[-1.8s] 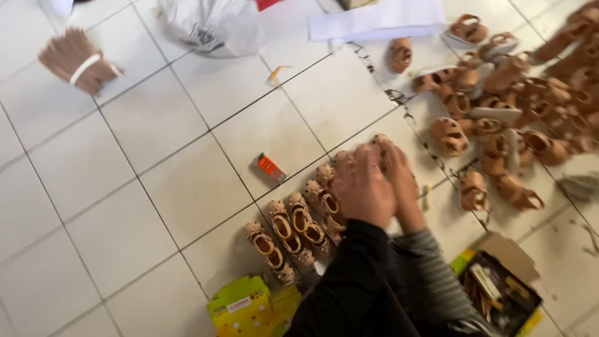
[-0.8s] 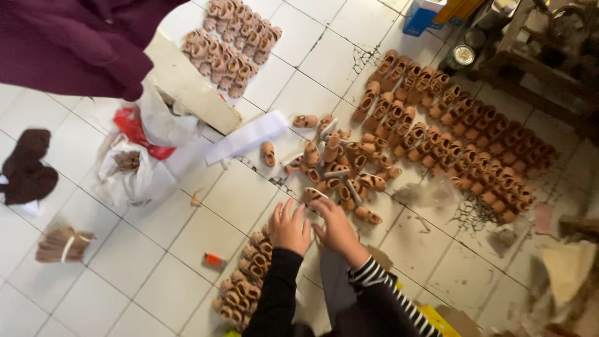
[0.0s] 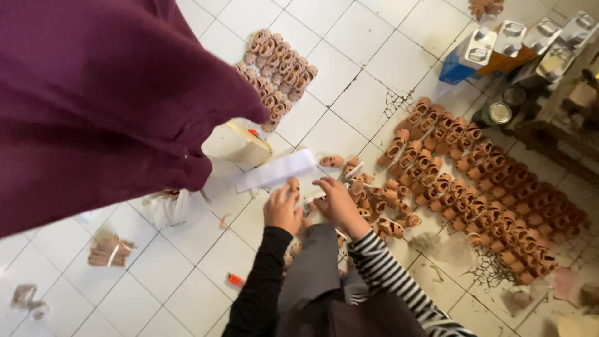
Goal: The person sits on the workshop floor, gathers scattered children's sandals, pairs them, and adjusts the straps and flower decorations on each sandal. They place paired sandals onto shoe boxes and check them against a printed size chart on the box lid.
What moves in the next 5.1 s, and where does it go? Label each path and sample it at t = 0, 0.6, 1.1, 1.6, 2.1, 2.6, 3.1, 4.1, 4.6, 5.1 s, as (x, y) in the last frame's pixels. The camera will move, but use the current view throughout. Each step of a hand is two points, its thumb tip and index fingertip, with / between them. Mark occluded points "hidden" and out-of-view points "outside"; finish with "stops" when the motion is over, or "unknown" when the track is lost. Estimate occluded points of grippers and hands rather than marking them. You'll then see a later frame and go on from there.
bunch of pink flower sandals: (293, 75) (293, 75) (293, 75) (293, 75) (293, 84) (296, 90) (295, 88) (299, 88) stops
bunch of pink flower sandals: (267, 51) (267, 51) (267, 51) (267, 51) (263, 60) (264, 63) (263, 63) (269, 59) stops
left hand: (303, 207)/(299, 192) (296, 133)/(288, 119) (285, 75)/(272, 68) (290, 85)/(283, 84) (291, 90)/(284, 73) (299, 88)/(295, 77) (296, 86)/(297, 75) (308, 86)/(299, 70) (303, 88)/(300, 77) (301, 88)/(299, 81)
right hand: (315, 199)/(313, 180) (326, 100)/(321, 84) (312, 49)/(300, 41) (301, 59)/(286, 55) (287, 61)/(264, 67) (288, 67)/(268, 72) (285, 64)/(270, 69) (287, 63)/(276, 64) stops

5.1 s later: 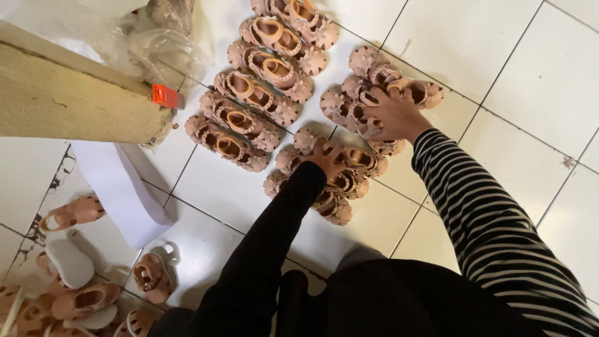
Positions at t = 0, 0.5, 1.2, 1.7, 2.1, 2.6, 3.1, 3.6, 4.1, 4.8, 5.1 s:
bunch of pink flower sandals: (326, 176) (329, 176) (304, 173) (35, 203) outside outside outside outside stops
bunch of pink flower sandals: (380, 99) (403, 91) (396, 86) (242, 156) (139, 176) outside outside outside outside stops
left hand: (334, 175)/(348, 167) (339, 179)/(356, 174) (319, 173)/(324, 164) (70, 187)/(64, 164) (5, 177)/(1, 154) (54, 169)/(29, 160) (49, 166)/(7, 148) (54, 170)/(16, 151) (42, 147)/(27, 140) (203, 149)/(207, 137) (252, 120)/(264, 102)
right hand: (372, 142)/(370, 117) (391, 134)/(390, 104) (394, 136)/(387, 105) (278, 200)/(247, 180) (167, 221)/(136, 203) (24, 170)/outside outside outside (58, 206)/(30, 207) (303, 87)/(291, 71) (318, 67)/(312, 29)

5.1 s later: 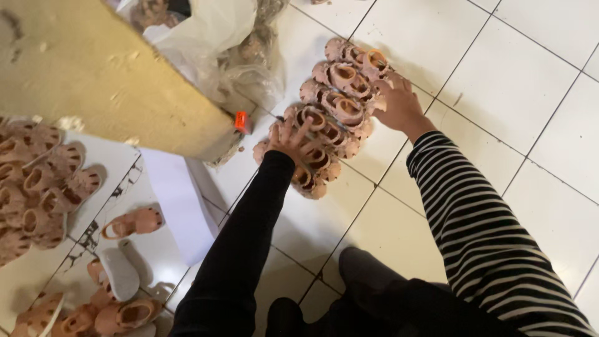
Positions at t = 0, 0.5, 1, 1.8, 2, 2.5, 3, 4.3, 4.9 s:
bunch of pink flower sandals: (301, 154) (307, 157) (306, 157) (306, 157) (306, 159) (270, 192) (119, 253) outside outside
bunch of pink flower sandals: (348, 82) (350, 85) (348, 89) (348, 87) (349, 86) (358, 95) (287, 216) outside outside
left hand: (306, 155)/(319, 139) (313, 164)/(334, 153) (319, 164)/(330, 162) (324, 160)/(328, 156) (321, 162)/(329, 158) (277, 197)/(293, 190) (116, 252)/(133, 233) outside outside
right hand: (376, 114)/(374, 81) (344, 117)/(336, 81) (348, 117)/(332, 103) (351, 110)/(337, 103) (353, 107)/(338, 101) (360, 111)/(349, 111) (321, 213)/(295, 223) outside outside

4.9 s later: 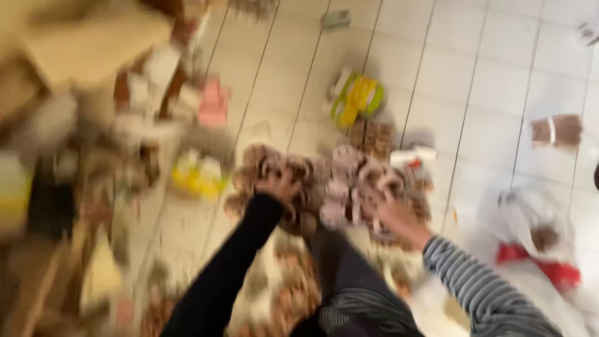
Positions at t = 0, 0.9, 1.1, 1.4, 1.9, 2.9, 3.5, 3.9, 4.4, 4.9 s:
bunch of pink flower sandals: (276, 187) (377, 60) (379, 78) (366, 114) (381, 171) stops
bunch of pink flower sandals: (373, 192) (373, 151) (353, 161) (324, 189) (363, 209) (367, 219) stops
flat green and yellow shoe box: (357, 98) (357, 98) (357, 98) (357, 98) (357, 98) (357, 98) (357, 98) (362, 108) (364, 118) (361, 117)
left hand: (293, 210)/(298, 184) (375, 82)/(389, 82) (374, 90)/(378, 99) (356, 125)/(356, 132) (369, 174)/(364, 181) (393, 147)/(394, 152) (349, 109)/(353, 115) (346, 99)/(356, 101) (369, 100)/(375, 95) (360, 101)/(374, 96)
right hand: (383, 220)/(366, 212) (351, 156)/(359, 144) (326, 158)/(342, 149) (309, 179)/(325, 180) (364, 200)/(374, 204) (380, 163)/(385, 162) (347, 109)/(355, 109) (360, 112)/(366, 115) (353, 127)/(367, 136) (349, 155)/(346, 171)

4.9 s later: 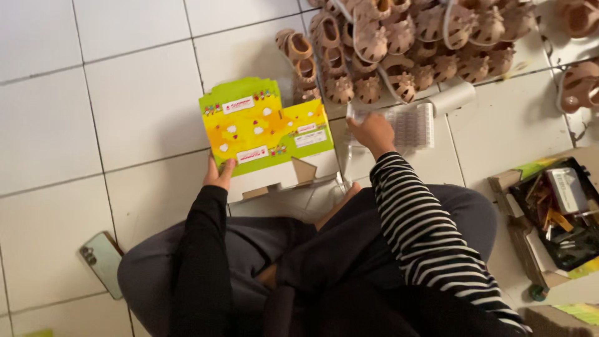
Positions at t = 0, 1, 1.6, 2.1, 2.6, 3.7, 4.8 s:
white sheet of size stickers: (393, 127) (281, 144) (278, 149) (284, 148) (295, 147) (295, 140) (302, 147)
single pink flower sandal: (294, 46) (294, 46) (294, 46) (287, 47) (280, 19) (241, 162) (245, 151)
left hand: (237, 151)/(214, 134) (241, 161)/(222, 145) (261, 163)/(251, 145) (276, 168)/(268, 150) (267, 159)/(263, 147) (237, 166)/(238, 149) (237, 154)/(244, 140)
right hand: (344, 123)/(369, 117) (290, 156)/(284, 138) (315, 123)/(313, 100) (313, 53)/(318, 51) (313, 36)/(313, 37) (297, 154)/(291, 150) (293, 152)/(299, 140)

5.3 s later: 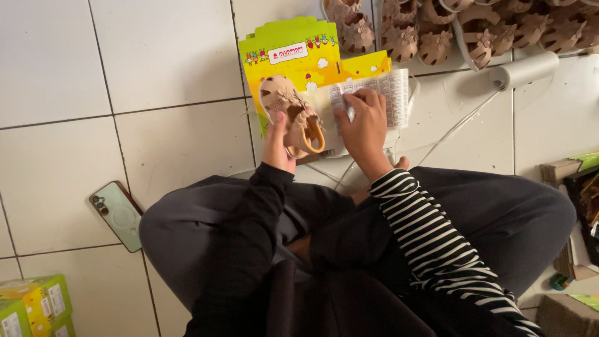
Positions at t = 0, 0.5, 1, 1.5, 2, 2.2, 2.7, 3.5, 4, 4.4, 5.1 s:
single pink flower sandal: (291, 114) (291, 110) (293, 111) (293, 110) (292, 112) (300, 115) (303, 119) (302, 118) (278, 107) (258, 105) outside
left hand: (279, 114)/(287, 101) (278, 111)/(285, 97) (280, 111)/(284, 98) (280, 110)/(287, 98) (260, 106)/(307, 98) (269, 109)/(309, 100) (275, 112)/(305, 100) (274, 111)/(304, 99) (251, 104)/(288, 84) (237, 104)/(268, 79) (209, 60)/(217, 50)
right hand: (338, 112)/(346, 97) (338, 114)/(341, 104) (342, 108)/(341, 102) (337, 109)/(348, 98) (327, 113)/(325, 105) (333, 121)/(317, 113) (328, 132)/(315, 124) (321, 131)/(316, 126) (315, 136)/(294, 130) (286, 141)/(272, 114) outside

